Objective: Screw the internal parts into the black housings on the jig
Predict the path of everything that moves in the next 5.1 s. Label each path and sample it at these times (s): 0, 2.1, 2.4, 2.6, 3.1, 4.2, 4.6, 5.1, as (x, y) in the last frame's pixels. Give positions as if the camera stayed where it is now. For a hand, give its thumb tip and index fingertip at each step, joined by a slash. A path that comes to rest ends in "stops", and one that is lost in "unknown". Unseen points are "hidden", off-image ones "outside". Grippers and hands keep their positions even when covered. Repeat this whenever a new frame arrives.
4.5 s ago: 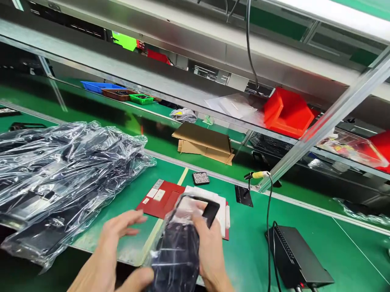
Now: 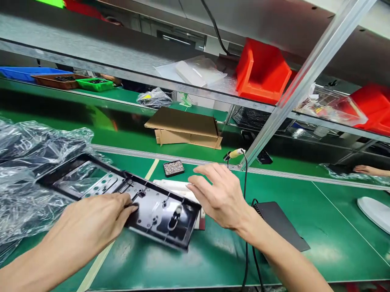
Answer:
long black plastic housing: hidden (146, 202) (143, 201) (142, 200) (137, 198) stops
yellow-handled soldering iron: (235, 153) (235, 153) (235, 153) (235, 153) (235, 153) (240, 154) (225, 154) (207, 157)

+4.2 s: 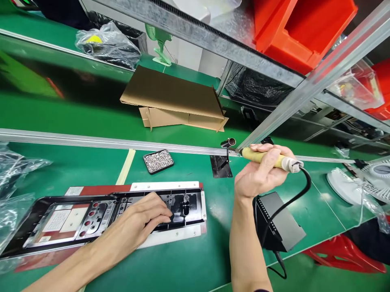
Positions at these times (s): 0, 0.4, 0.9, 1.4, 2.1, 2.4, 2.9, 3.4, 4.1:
yellow-handled soldering iron: (263, 157) (253, 167) (230, 180) (202, 208) (176, 211) (175, 212) (179, 214) (180, 218) (179, 219)
left hand: (167, 215)/(171, 219) (162, 217)/(175, 221) (151, 227)/(174, 220) (140, 221)/(154, 210) (130, 215)/(137, 206) (129, 213)/(135, 206) (147, 165)/(154, 167) (157, 160)/(158, 165) (157, 156)/(156, 161)
right hand: (276, 150)/(273, 151) (266, 157)/(265, 157) (245, 166)/(252, 154) (222, 185)/(207, 208) (185, 189)/(179, 210) (184, 190)/(176, 210) (187, 199)/(176, 212) (186, 210)/(177, 218) (182, 211)/(176, 220)

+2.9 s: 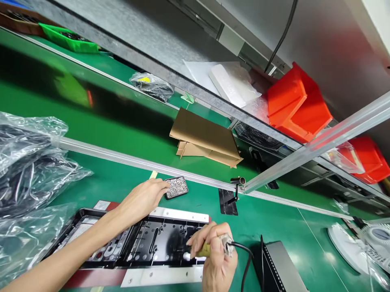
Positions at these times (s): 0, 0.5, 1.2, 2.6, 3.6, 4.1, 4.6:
yellow-handled soldering iron: (207, 249) (204, 255) (205, 255) (214, 262) (214, 265) (209, 263) (209, 263)
left hand: (165, 189)/(168, 192) (172, 184)/(171, 190) (177, 182)/(173, 187) (177, 231)/(178, 242) (172, 230)/(185, 236) (168, 183)/(169, 189) (173, 183)/(169, 190)
right hand: (216, 234)/(204, 246) (214, 245)/(203, 252) (212, 246)/(202, 254) (222, 250)/(212, 259) (222, 251)/(212, 261) (219, 257)/(209, 261) (220, 257)/(210, 261)

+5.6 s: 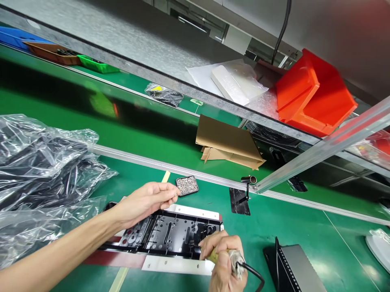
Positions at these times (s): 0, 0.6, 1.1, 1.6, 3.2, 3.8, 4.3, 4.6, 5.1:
left hand: (180, 192)/(177, 199) (167, 226)/(167, 229) (165, 240)/(167, 249) (160, 246)/(174, 246) (187, 184)/(184, 189) (173, 210)/(171, 217) (169, 214)/(168, 223) (164, 221)/(165, 223) (171, 223)/(168, 228)

